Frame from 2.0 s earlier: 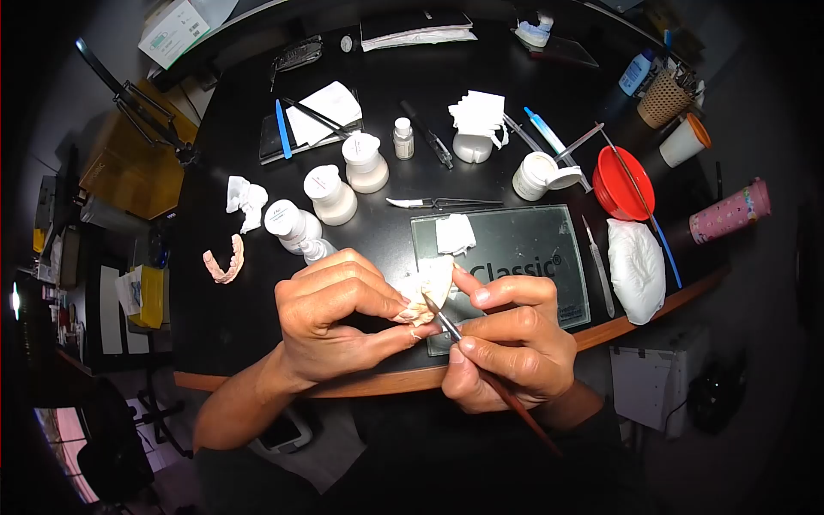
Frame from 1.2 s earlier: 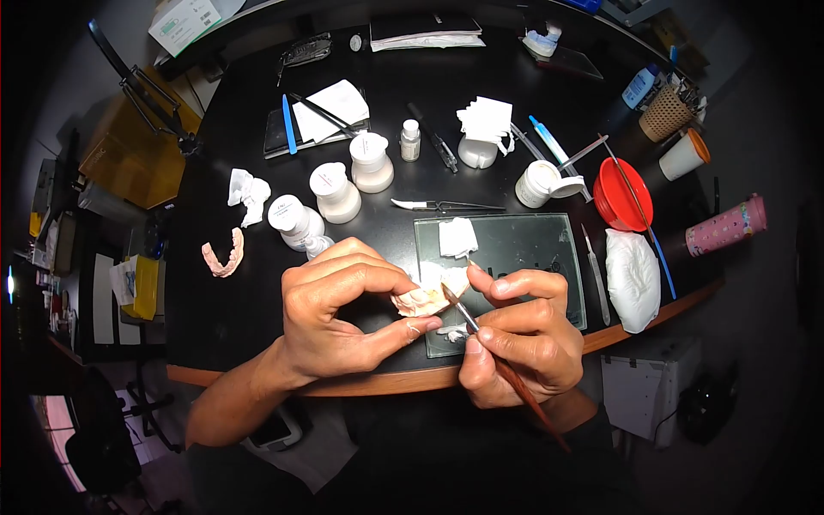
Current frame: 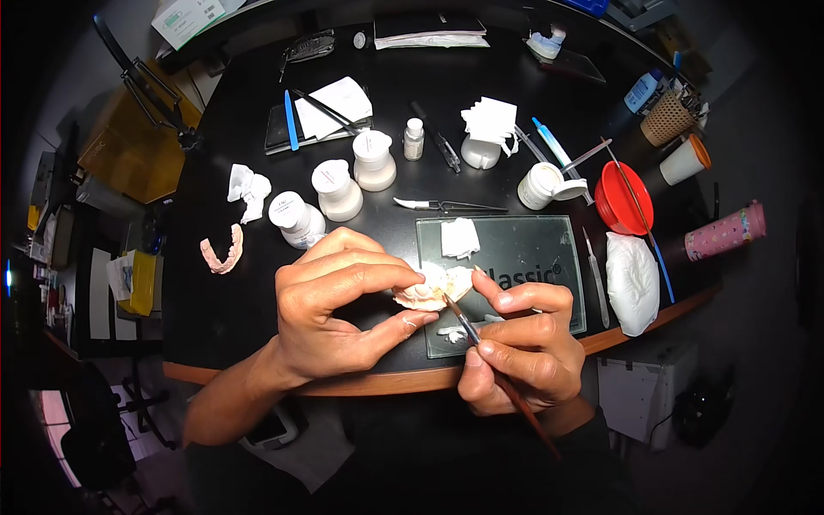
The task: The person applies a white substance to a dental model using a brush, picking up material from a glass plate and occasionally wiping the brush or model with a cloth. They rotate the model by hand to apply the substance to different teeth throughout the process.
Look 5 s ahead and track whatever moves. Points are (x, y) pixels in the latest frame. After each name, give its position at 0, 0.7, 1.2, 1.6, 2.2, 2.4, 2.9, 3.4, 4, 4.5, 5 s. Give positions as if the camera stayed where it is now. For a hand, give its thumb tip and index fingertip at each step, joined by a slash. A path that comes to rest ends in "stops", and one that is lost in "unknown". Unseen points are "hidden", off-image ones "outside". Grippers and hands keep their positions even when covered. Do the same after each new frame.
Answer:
plaster dental model: (424, 290) (445, 294) (449, 294) (443, 291) (405, 256) (405, 257) (409, 263) (409, 273) stops
wooden-handled brush: (501, 377) (576, 293) (582, 284) (546, 278) (514, 295) (513, 299) (532, 294) (533, 292) (533, 294) (533, 295) (540, 295)
left hand: (424, 315)/(414, 282) (424, 315)/(426, 274) (432, 320)/(427, 281) (423, 323)/(416, 275) (417, 297)/(388, 191) (415, 297)/(390, 200) (415, 301)/(400, 212) (417, 309)/(411, 219) stops
right hand: (468, 346)/(479, 346) (531, 282)/(532, 282) (532, 282)/(539, 271) (496, 286)/(503, 257) (452, 293)/(480, 257) (448, 294)/(473, 261) (501, 275)/(498, 252) (498, 276)/(508, 275) (499, 274)/(511, 279) (501, 276)/(513, 280) (507, 272)/(514, 274)

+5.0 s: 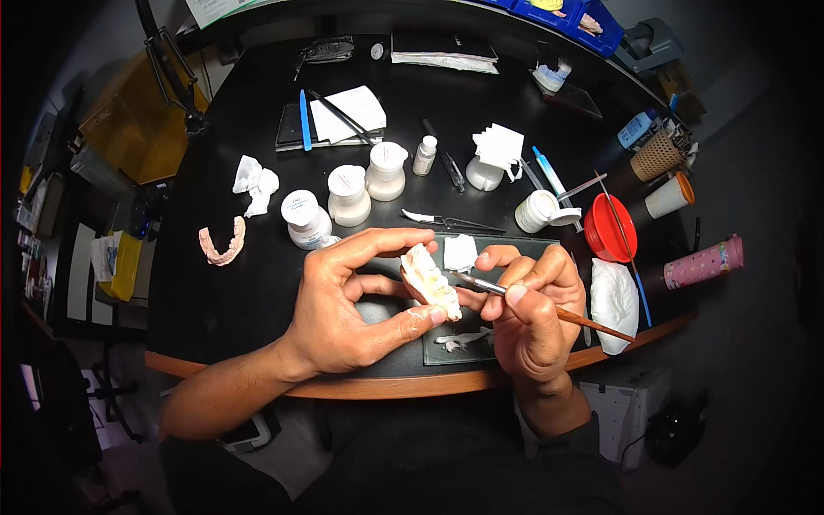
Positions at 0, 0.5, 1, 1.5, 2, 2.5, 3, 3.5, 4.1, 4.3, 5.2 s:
plaster dental model: (429, 283) (430, 284) (429, 281) (441, 271) (444, 279) (445, 285) (446, 285) (447, 285) (445, 285) (445, 285) (429, 288)
wooden-handled brush: (543, 306) (548, 309) (549, 311) (556, 337) (546, 357) (547, 358) (547, 358) (546, 359) (548, 358) (547, 358) (546, 308)
left hand: (435, 317)/(433, 236) (439, 315)/(425, 247) (440, 311)/(424, 243) (435, 313)/(432, 263) (429, 311)/(436, 283) (435, 310)/(437, 295) (438, 313)/(438, 297) (441, 312)/(441, 297) (439, 312)/(442, 297) (437, 313)/(440, 297) (430, 321)/(427, 244)
right hand: (515, 284)/(521, 287) (514, 284)/(520, 284) (514, 289)/(516, 281) (503, 324)/(525, 319) (492, 337)/(517, 340) (491, 337)/(510, 344) (493, 338)/(512, 342) (490, 338)/(514, 342) (490, 336)/(512, 342) (491, 336)/(511, 343) (512, 289)/(525, 291)

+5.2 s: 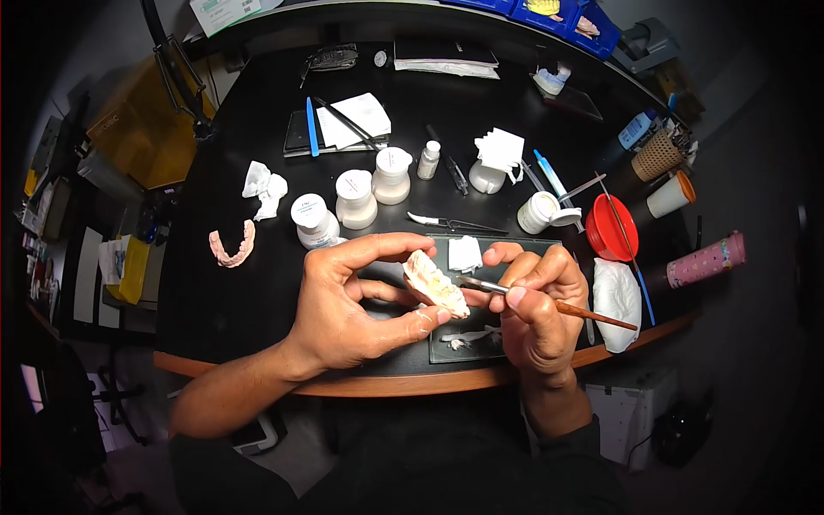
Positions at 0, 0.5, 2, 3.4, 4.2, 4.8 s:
wooden-handled brush: (546, 303) (541, 311) (565, 380) (556, 384) (568, 377) (556, 304)
left hand: (434, 317)/(431, 244) (432, 322)/(432, 243) (425, 323)/(433, 240) (431, 321)/(430, 233) (425, 327)/(441, 249) (430, 330)/(444, 259)
right hand: (513, 285)/(526, 287) (508, 292)/(510, 278) (538, 355)/(545, 354) (523, 359)/(533, 362) (538, 356)/(545, 355) (524, 302)/(523, 293)

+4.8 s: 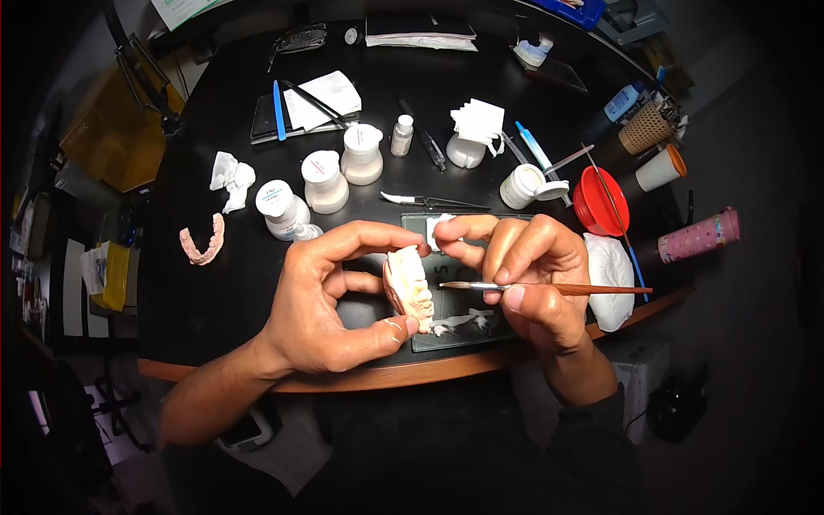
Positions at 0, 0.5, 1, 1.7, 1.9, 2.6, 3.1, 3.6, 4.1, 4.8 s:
wooden-handled brush: (546, 288) (541, 303) (540, 307) (541, 306) (541, 306) (543, 308) (543, 309) (542, 309) (542, 310) (531, 331)
right hand: (509, 287)/(508, 278) (501, 300)/(505, 293) (495, 304)/(505, 296) (494, 304)/(504, 300) (494, 305)/(504, 299) (497, 304)/(507, 299) (497, 306)/(507, 301) (496, 305)/(506, 300) (500, 308)/(505, 301) (490, 307)/(500, 303)

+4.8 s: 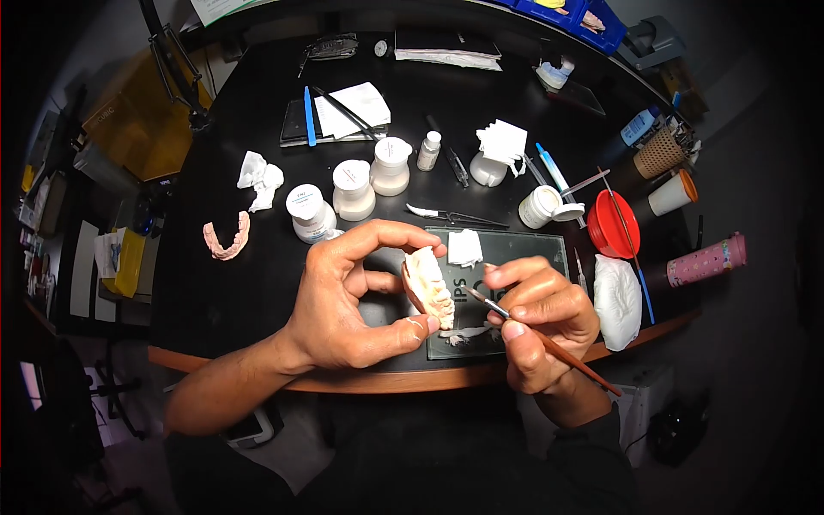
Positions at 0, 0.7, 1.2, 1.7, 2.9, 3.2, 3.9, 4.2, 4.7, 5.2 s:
wooden-handled brush: (545, 341) (536, 322) stops
right hand: (509, 318)/(518, 314) (497, 311)/(507, 301) (494, 314)/(506, 304) stops

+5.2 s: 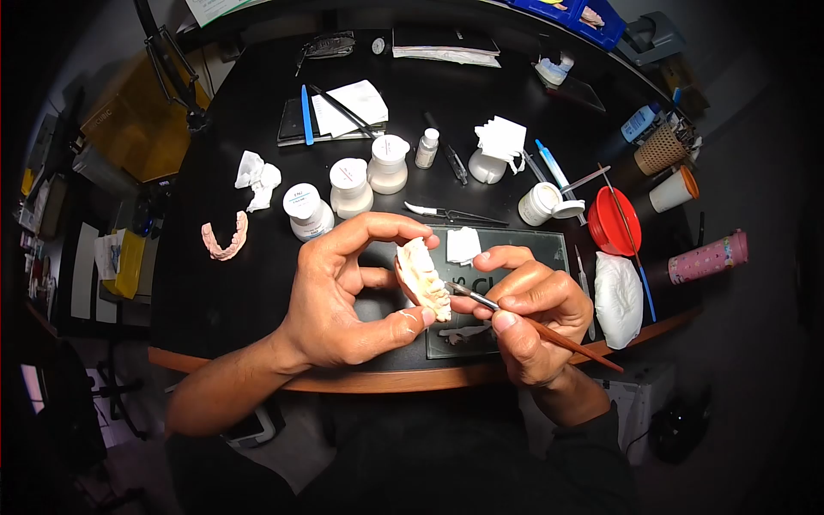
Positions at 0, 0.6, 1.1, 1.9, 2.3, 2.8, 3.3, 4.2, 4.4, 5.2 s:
plaster dental model: (422, 279) (426, 278) (435, 279) (433, 287) (432, 282) (423, 260) (424, 258) (432, 279) stops
wooden-handled brush: (537, 327) (544, 320) (553, 322) (619, 328) (672, 255) (668, 328) (650, 358) (576, 263) (576, 285) (562, 328)
left hand: (421, 318)/(424, 234) (427, 316)/(426, 236) (436, 301)/(412, 241) (436, 321)/(407, 258) (433, 315)/(408, 251) (427, 286)/(398, 231) (429, 285)/(397, 228) (436, 313)/(416, 243) (438, 308)/(415, 242) (435, 306)/(402, 251)
right hand: (494, 315)/(508, 308) (504, 306)/(513, 293) (509, 300)/(526, 289) (594, 300)/(615, 299) (644, 235)/(645, 239) (653, 304)/(653, 305) (639, 335)/(638, 322) (533, 269)/(528, 258) (524, 272)/(520, 262) (504, 299)/(505, 289)

